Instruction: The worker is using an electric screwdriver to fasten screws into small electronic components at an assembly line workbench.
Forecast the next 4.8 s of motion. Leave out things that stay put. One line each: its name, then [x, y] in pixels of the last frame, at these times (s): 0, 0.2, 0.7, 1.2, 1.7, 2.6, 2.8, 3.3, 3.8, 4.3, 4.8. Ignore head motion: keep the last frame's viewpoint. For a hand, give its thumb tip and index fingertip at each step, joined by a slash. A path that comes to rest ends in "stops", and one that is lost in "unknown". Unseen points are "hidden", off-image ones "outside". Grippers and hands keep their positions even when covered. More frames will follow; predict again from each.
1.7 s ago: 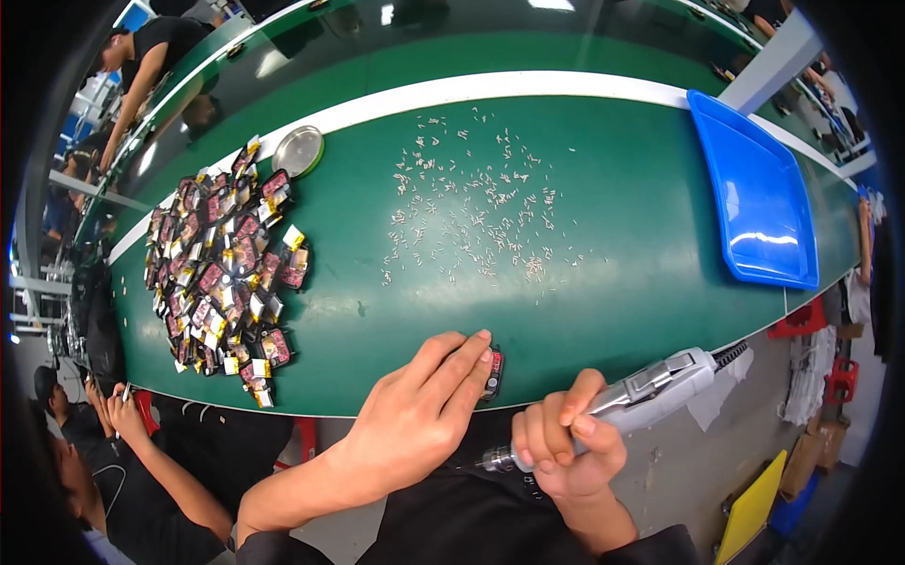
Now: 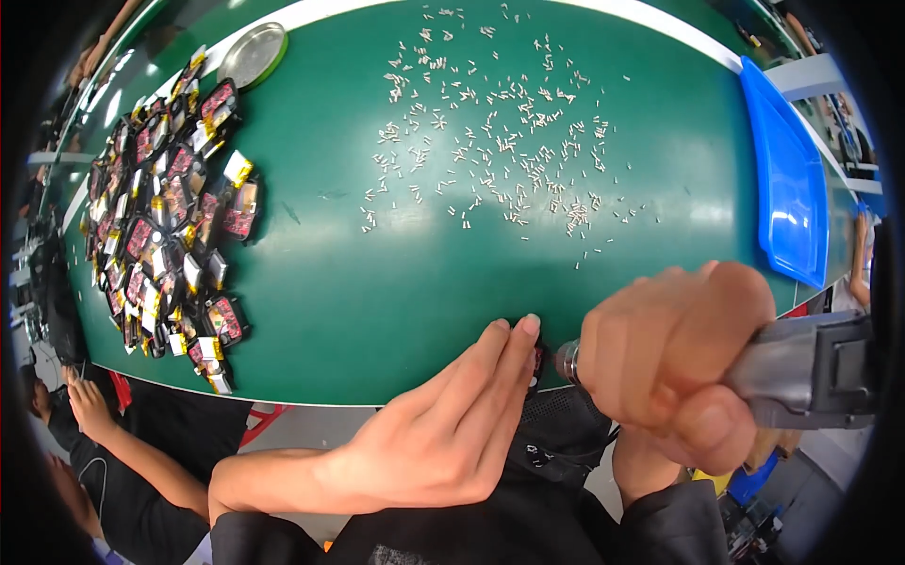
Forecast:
grey electric screwdriver: [749, 370] [755, 368] [742, 314] [727, 315] [733, 306] [758, 361] [770, 408] [770, 436] [767, 412] [770, 336] [756, 318]
small black and pink electronic component: [536, 362] [529, 362] [119, 305] hidden hidden hidden hidden hidden hidden hidden hidden
small black and pink electronic component: [762, 19] [762, 19] [762, 19] [762, 19] [762, 19] [762, 19] [762, 19] [762, 19] [762, 19] [762, 19] outside
left hand: [486, 404]/[500, 360] [480, 404]/[501, 353] [132, 342]/[96, 302] [276, 176]/[272, 126] [350, 158]/[366, 130] [503, 369]/[519, 364] [564, 442]/[583, 437] [586, 459]/[604, 454] [599, 430]/[619, 418] [653, 258]/[659, 256] outside
right hand: [702, 413]/[686, 379] [655, 408]/[665, 371] [754, 297]/[741, 294] [724, 302]/[713, 300] [719, 307]/[709, 305] [764, 342]/[755, 343] [797, 398]/[792, 400] [805, 422]/[799, 422] [801, 395]/[797, 395] [770, 321]/[767, 318] [741, 309]/[738, 306]

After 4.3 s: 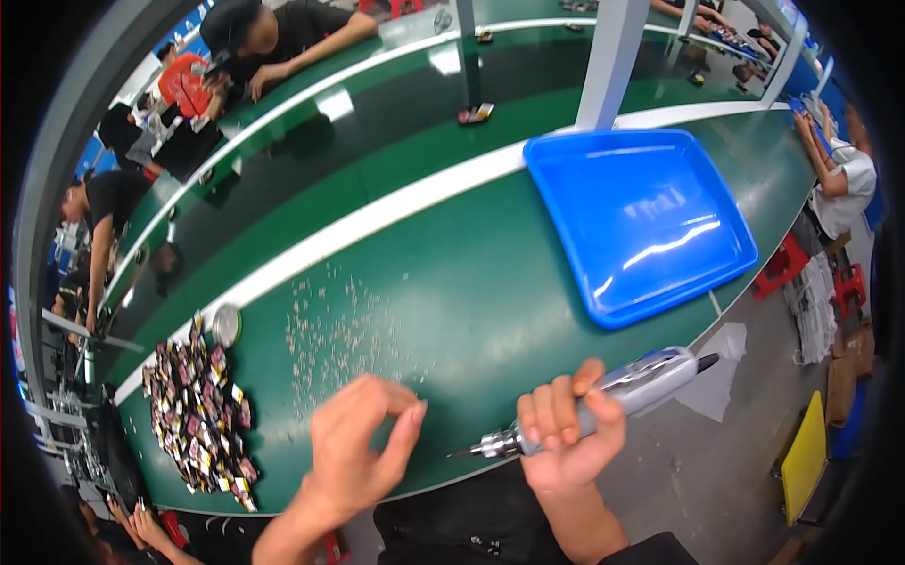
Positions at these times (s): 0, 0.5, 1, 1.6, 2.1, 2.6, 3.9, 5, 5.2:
grey electric screwdriver: [601, 401] [595, 388] [596, 385] [577, 400] [467, 485] [457, 487] [413, 447] [542, 418] [541, 411]
small black and pink electronic component: [475, 114] [465, 115] [451, 114] [355, 457] [352, 462] [373, 466] [372, 466] hidden hidden
left hand: [412, 400]/[409, 399] [463, 135]/[448, 116] [444, 134]/[449, 110] [358, 480]/[367, 439] [375, 476]/[377, 450] [393, 492]/[390, 468] [402, 495]/[398, 459] [292, 358]/[288, 341] [288, 353]/[287, 334]
right hand: [597, 387]/[584, 388] [555, 393]/[548, 393] [557, 393]/[548, 395] [580, 391]/[571, 394] [445, 494]/[436, 492] [433, 501]/[429, 499] [369, 463]/[405, 459] [518, 422]/[509, 423] [511, 419]/[507, 426]

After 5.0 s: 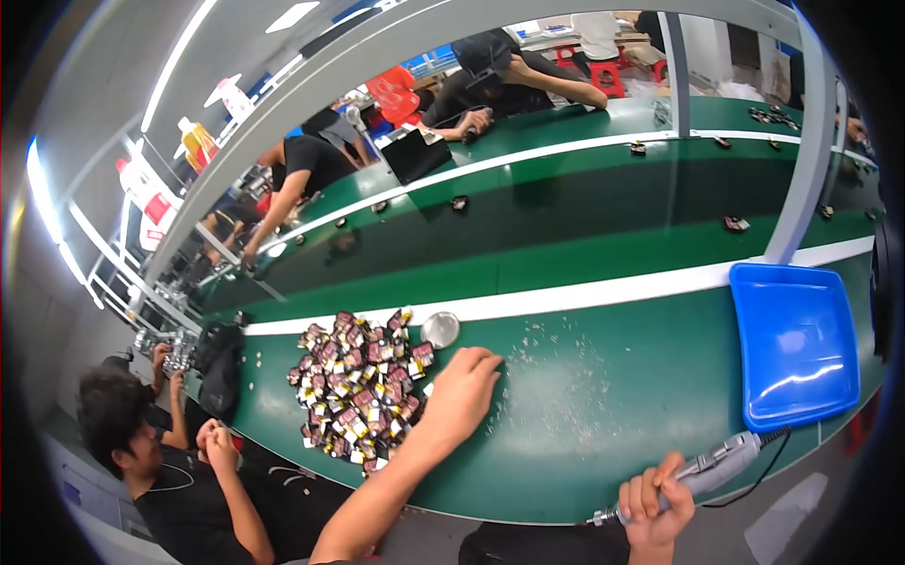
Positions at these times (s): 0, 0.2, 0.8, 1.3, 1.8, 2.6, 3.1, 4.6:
grey electric screwdriver: [690, 480] [691, 476] [697, 475] [689, 477] [693, 483] [731, 485] [724, 499] [741, 500]
left hand: [495, 378]/[498, 363] [489, 373]/[496, 357] [508, 367]/[505, 360] [488, 360]/[486, 356] [482, 435]/[485, 429] [580, 505]/[579, 498] [597, 520]/[600, 517] [620, 523]/[621, 522]
right hand: [672, 480]/[665, 480] [669, 477]/[662, 482] [680, 474]/[672, 471] [671, 476]/[664, 478] [669, 480]/[664, 483] [732, 479]/[725, 479] [735, 480]/[727, 479] [751, 486]/[742, 487]

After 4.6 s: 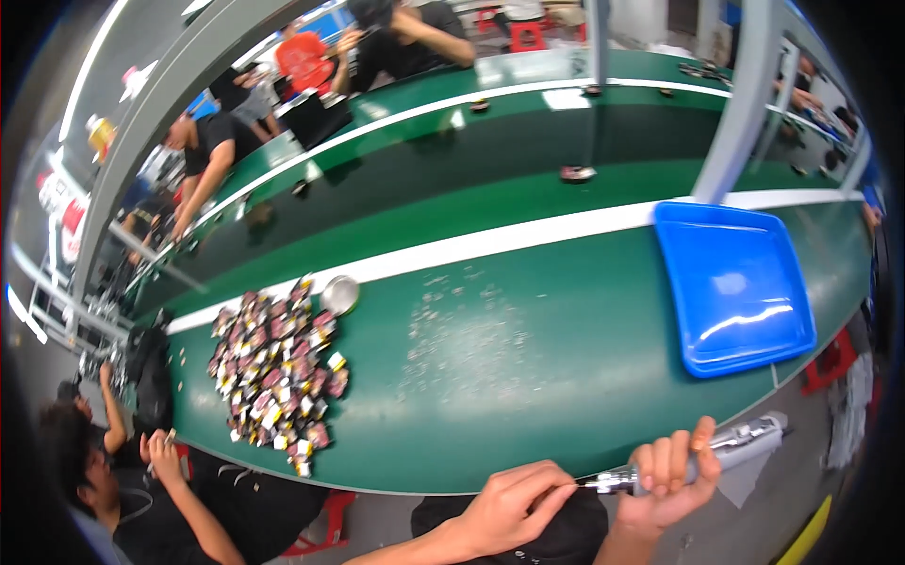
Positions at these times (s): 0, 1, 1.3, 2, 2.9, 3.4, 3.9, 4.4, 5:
grey electric screwdriver: [700, 456] [674, 429] [674, 427] [616, 478] [627, 477] [596, 430] [560, 434] [662, 424] [648, 436]
small black and pink electronic component: [577, 174] [566, 178] [558, 212] [493, 459] [488, 449] [486, 439] [472, 451] [378, 471] hidden
left hand: [567, 488]/[568, 486] [554, 188]/[552, 169] [537, 235]/[546, 207] [477, 482]/[493, 455] [486, 496]/[497, 470] [487, 490]/[497, 472] [489, 495]/[496, 467] [407, 470]/[415, 441] [256, 326]/[252, 306]
right hand: [708, 441]/[698, 443] [647, 426]/[639, 425] [650, 426]/[642, 427] [601, 481]/[592, 480] [612, 482]/[604, 486] [611, 421]/[601, 435] [523, 453]/[548, 448] [648, 420]/[639, 420] [627, 436]/[613, 447]

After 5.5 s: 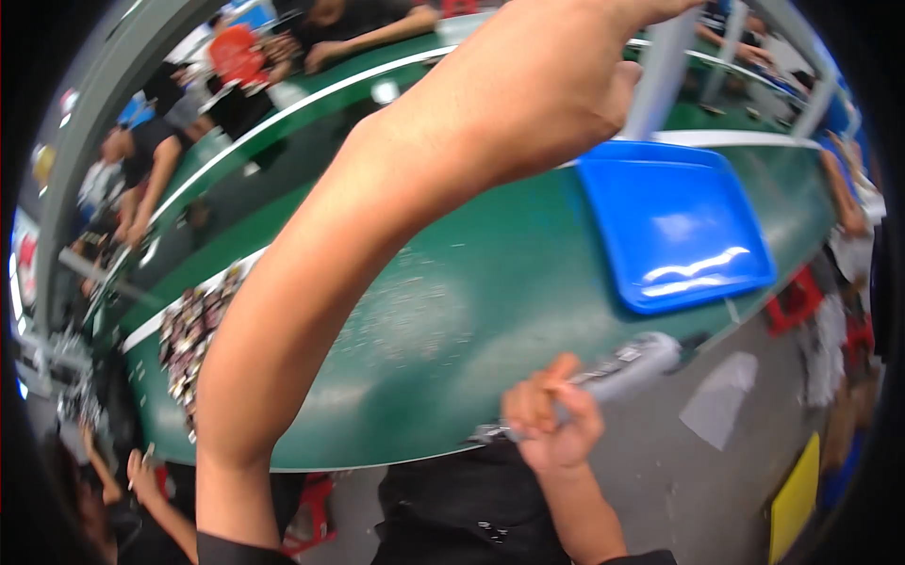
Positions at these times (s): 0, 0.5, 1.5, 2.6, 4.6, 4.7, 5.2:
grey electric screwdriver: [594, 384] [585, 389] [591, 385] [604, 422] [632, 362] [629, 362] [623, 357]
small black and pink electronic component: [585, 111] [585, 111] [585, 111] [585, 111] [507, 125] [504, 129] [426, 277]
left hand: [628, 87]/[656, 56] [340, 429]/[361, 401] [342, 241]/[335, 232] [439, 450]/[460, 465] [498, 145]/[489, 125] [494, 145]/[492, 123] [383, 333]/[417, 286]
right hand: [563, 383]/[550, 385] [578, 378]/[572, 385] [582, 373]/[570, 373] [638, 398]/[622, 401] [613, 358]/[597, 364] [611, 360]/[597, 367] [616, 352]/[605, 358]

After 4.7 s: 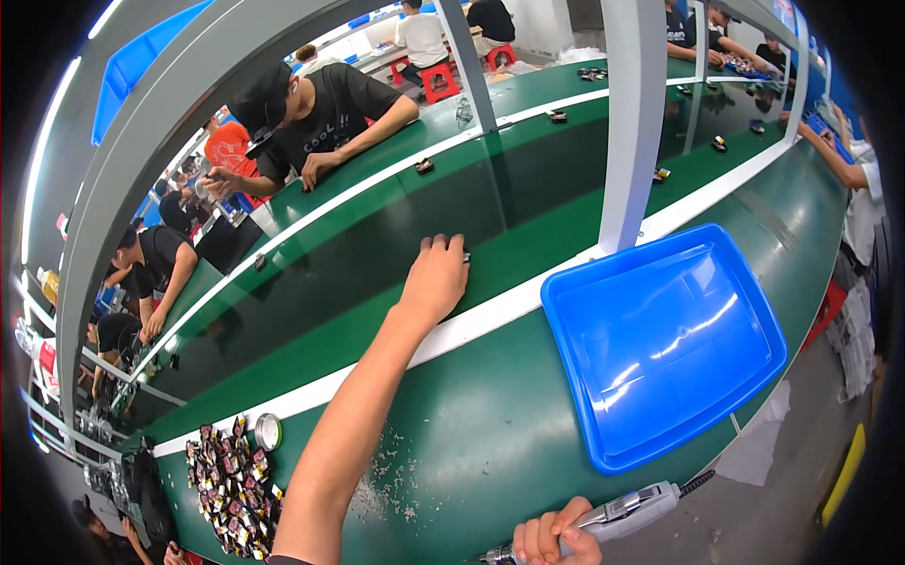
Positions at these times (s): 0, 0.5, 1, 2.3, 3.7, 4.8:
grey electric screwdriver: [597, 524] [591, 517] outside outside outside outside
small black and pink electronic component: [464, 258] [366, 484] outside outside outside outside
left hand: [463, 265]/[458, 240] [363, 491]/[385, 456] outside outside outside outside
right hand: [575, 525]/[561, 530] [584, 513]/[573, 518] outside outside outside outside

